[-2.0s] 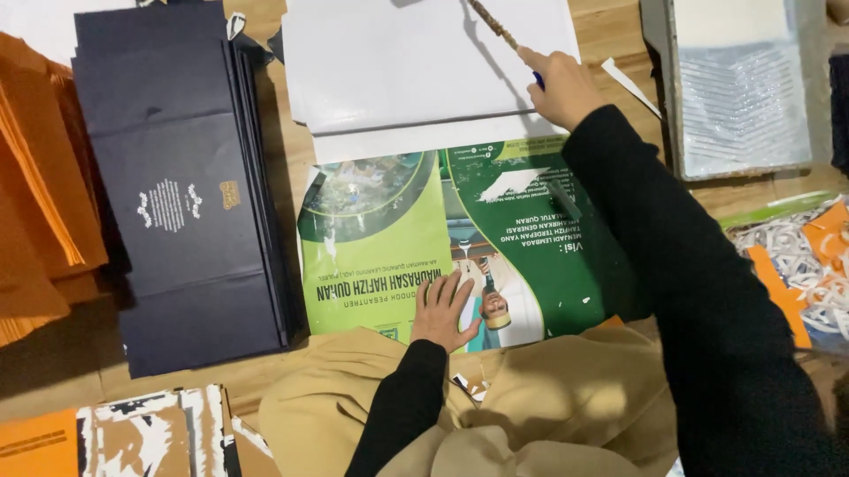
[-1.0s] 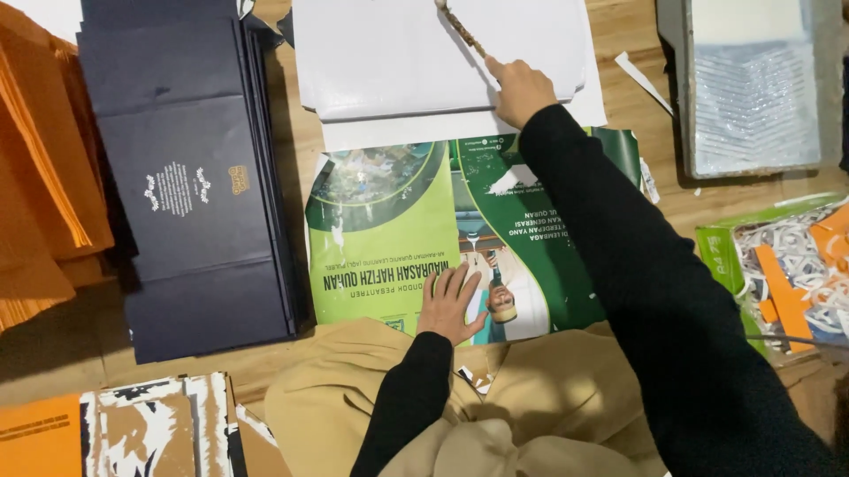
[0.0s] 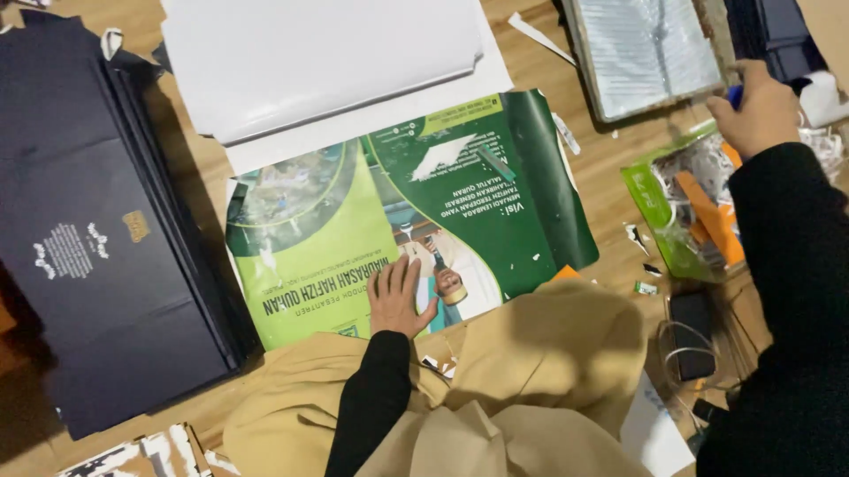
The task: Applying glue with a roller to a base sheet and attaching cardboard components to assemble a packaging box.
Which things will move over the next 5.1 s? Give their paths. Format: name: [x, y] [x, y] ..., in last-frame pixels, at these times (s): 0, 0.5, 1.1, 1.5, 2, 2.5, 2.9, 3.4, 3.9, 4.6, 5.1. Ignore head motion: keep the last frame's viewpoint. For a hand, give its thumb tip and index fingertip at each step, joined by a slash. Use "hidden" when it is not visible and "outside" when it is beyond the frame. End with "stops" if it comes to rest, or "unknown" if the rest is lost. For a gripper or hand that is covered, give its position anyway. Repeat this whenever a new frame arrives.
glue roller with blue handle: [728, 77] [705, 129] [655, 101] [655, 101] [655, 101] [655, 101] [655, 101] [655, 101] hidden hidden hidden
white paper base sheet: [329, 50] [329, 50] [329, 50] [321, 56] [317, 53] [319, 56] [320, 61] [349, 136] [354, 156] [356, 157] [380, 191]
small green folding tool: [496, 164] [496, 164] [496, 164] hidden hidden hidden hidden hidden [506, 178] [566, 192] [566, 192]
left hand: [434, 297]/[414, 260] [440, 296]/[422, 260] [217, 156]/[203, 146] [222, 141]/[225, 127] [200, 126]/[204, 125] [197, 126]/[200, 125] [195, 125]/[199, 126] [244, 244]/[243, 244] [258, 279]/[262, 279] [263, 277]/[262, 275] [284, 296]/[276, 303]
right hand: [717, 100]/[745, 64] [665, 112]/[668, 95] [491, 72]/[490, 63] [471, 64]/[466, 53] [467, 52]/[467, 63] [470, 47]/[472, 47] [470, 39]/[466, 50] [499, 134]/[502, 136] [500, 185]/[509, 170] [495, 153]/[499, 146] [534, 204]/[537, 189]

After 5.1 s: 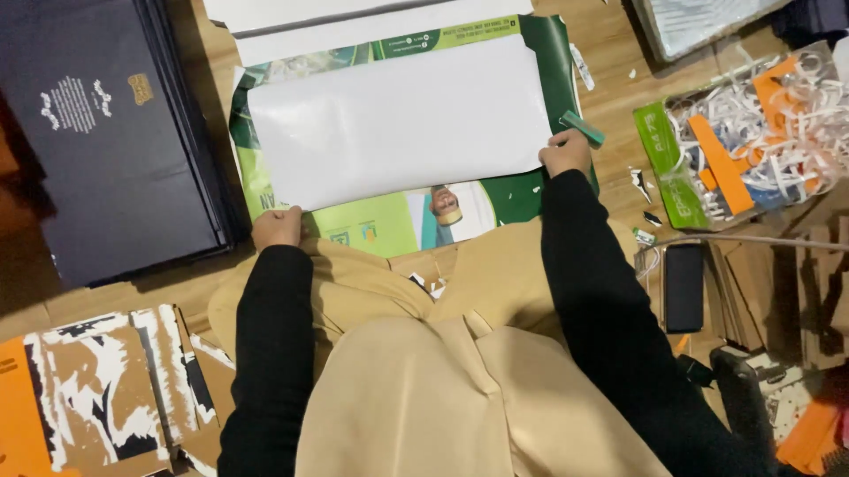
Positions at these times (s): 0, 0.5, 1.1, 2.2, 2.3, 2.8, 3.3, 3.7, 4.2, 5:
white paper base sheet: [398, 123] [404, 137] [406, 129] [417, 118] [417, 114] [420, 115] [406, 113] stops
large white cardboard panel with torn brown edges: hidden hidden [111, 405] [111, 405] [109, 390] [110, 398] outside [260, 270] [417, 97] [409, 114]
left hand: [300, 216]/[292, 225] [307, 233]/[286, 233] [250, 329]/[222, 327] [160, 409]/[69, 438] [161, 408]/[80, 437] [128, 423]/[89, 444] outside [115, 258]/[124, 245] [326, 134]/[319, 111] [333, 154]/[332, 134]
right hand: [549, 158]/[554, 142] [555, 163]/[545, 155] [555, 155]/[564, 138] [565, 145]/[575, 136] [563, 147]/[572, 137] [557, 147]/[564, 137] [556, 134]/[560, 126] [438, 185]/[410, 175] [480, 100]/[480, 88] [466, 115]/[474, 95]

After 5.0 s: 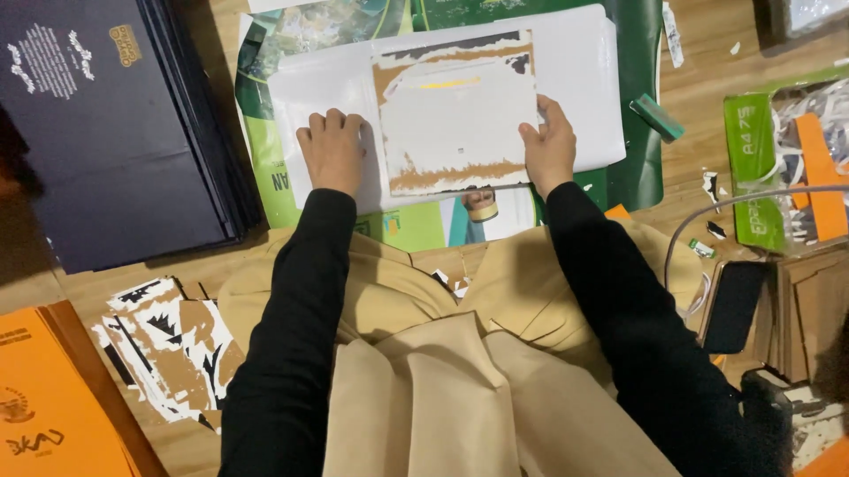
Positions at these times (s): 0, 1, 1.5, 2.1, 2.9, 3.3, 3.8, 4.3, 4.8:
large white cardboard panel with torn brown edges: [455, 114] [476, 99] [218, 219] [112, 322] outside stops
narrow brown cardboard panel with white streaks: [192, 355] [192, 355] [192, 355] [246, 380] [140, 408] [287, 217] [355, 120] [356, 127] [346, 128]
left hand: [356, 151]/[357, 127] [348, 166]/[345, 140] [130, 388]/[98, 399] [252, 387]/[202, 397] [115, 449]/[101, 447] [234, 297]/[217, 287] [292, 198]/[285, 169] [330, 236]/[323, 242] [385, 245]/[385, 252]
right hand: [526, 126]/[541, 99] [549, 129]/[551, 96] [304, 212]/[289, 178] [180, 358]/[178, 326] [210, 331]/[194, 249] [324, 251]/[325, 233] [380, 132]/[383, 111] [382, 138]/[387, 111] [370, 138]/[374, 101]

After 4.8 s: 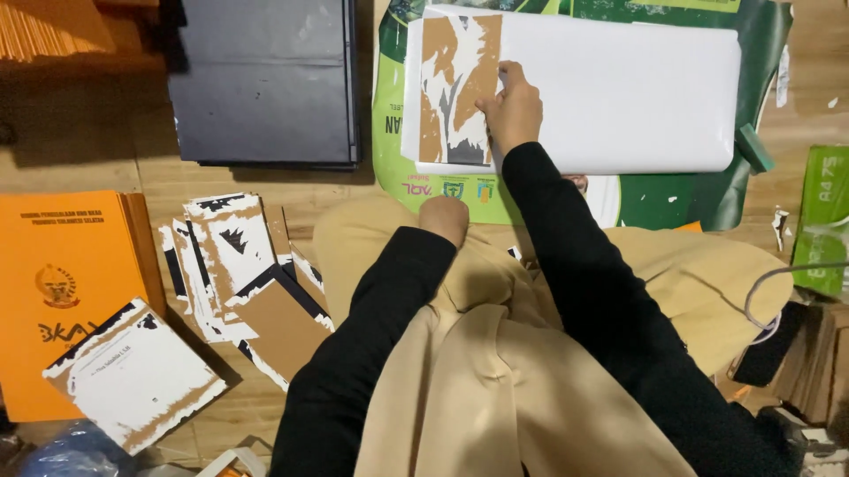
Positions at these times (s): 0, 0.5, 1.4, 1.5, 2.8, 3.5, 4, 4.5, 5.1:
left hand: [454, 213]/[451, 221] [457, 217]/[456, 219] [412, 134]/[419, 111] [414, 132]/[421, 112] [408, 140]/[421, 105] [407, 140]/[421, 107] [406, 140]/[419, 106] [415, 116]/[412, 103] [405, 127]/[412, 97]

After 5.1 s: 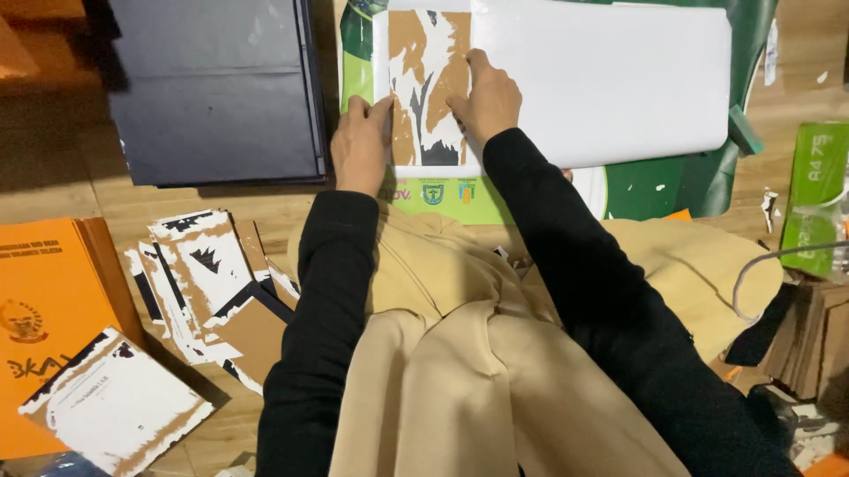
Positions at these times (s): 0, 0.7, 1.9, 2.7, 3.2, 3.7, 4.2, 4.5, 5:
narrow brown cardboard panel with white streaks: [428, 89] [425, 91] [421, 127] stops
left hand: [378, 132]/[384, 100] [372, 132]/[378, 118] [377, 167]/[373, 161] [383, 166]/[390, 164] [386, 166]/[389, 166] [389, 165]/[388, 164] [399, 173]/[385, 173] [387, 167]/[382, 168] [419, 224]/[403, 233]
right hand: [458, 99]/[472, 59] [470, 95]/[469, 58] [467, 255]/[457, 239] stops

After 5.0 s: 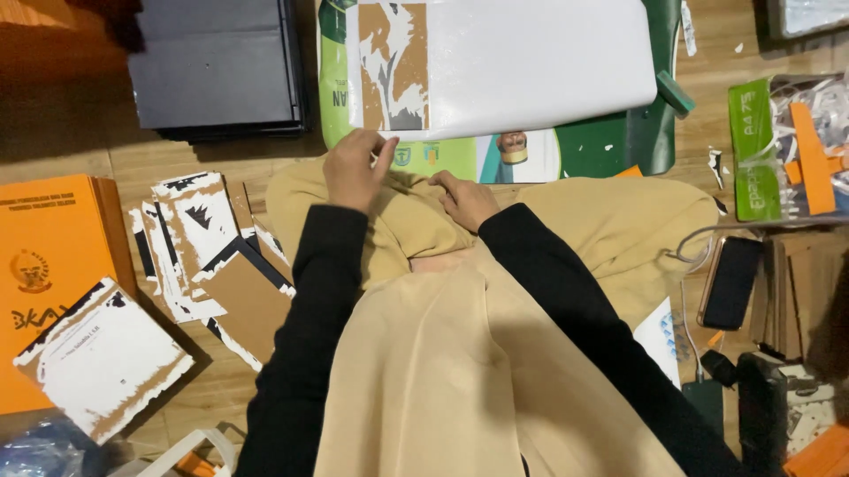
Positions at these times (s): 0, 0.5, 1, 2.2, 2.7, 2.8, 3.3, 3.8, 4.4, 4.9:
large white cardboard panel with torn brown edges: [103, 359] [103, 359] [103, 359] [103, 359] [103, 359] [103, 359] [103, 359] [103, 359] [83, 336] [67, 309]
brown cardboard panel with navy border: [247, 294] [247, 294] [247, 283] [183, 328] [266, 325] stops
white cardboard panel with jagged black mark: [199, 223] [199, 223] [199, 223] [197, 209] [242, 242] stops
left hand: [396, 142]/[383, 154] [205, 254]/[153, 264] [243, 241]/[183, 250] [136, 262]/[133, 250] [199, 243]/[184, 245] [204, 230]/[169, 238] [207, 231]/[169, 237] [190, 233]/[164, 236] [112, 337]/[58, 395] unknown
right hand: [446, 198]/[436, 184] [447, 183]/[448, 161] [453, 187]/[451, 162] [452, 180]/[450, 155] [453, 184]/[452, 159] [452, 184]/[451, 158] [454, 184]/[452, 159] [453, 186]/[452, 162] [460, 191]/[461, 166] [463, 182]/[461, 157]

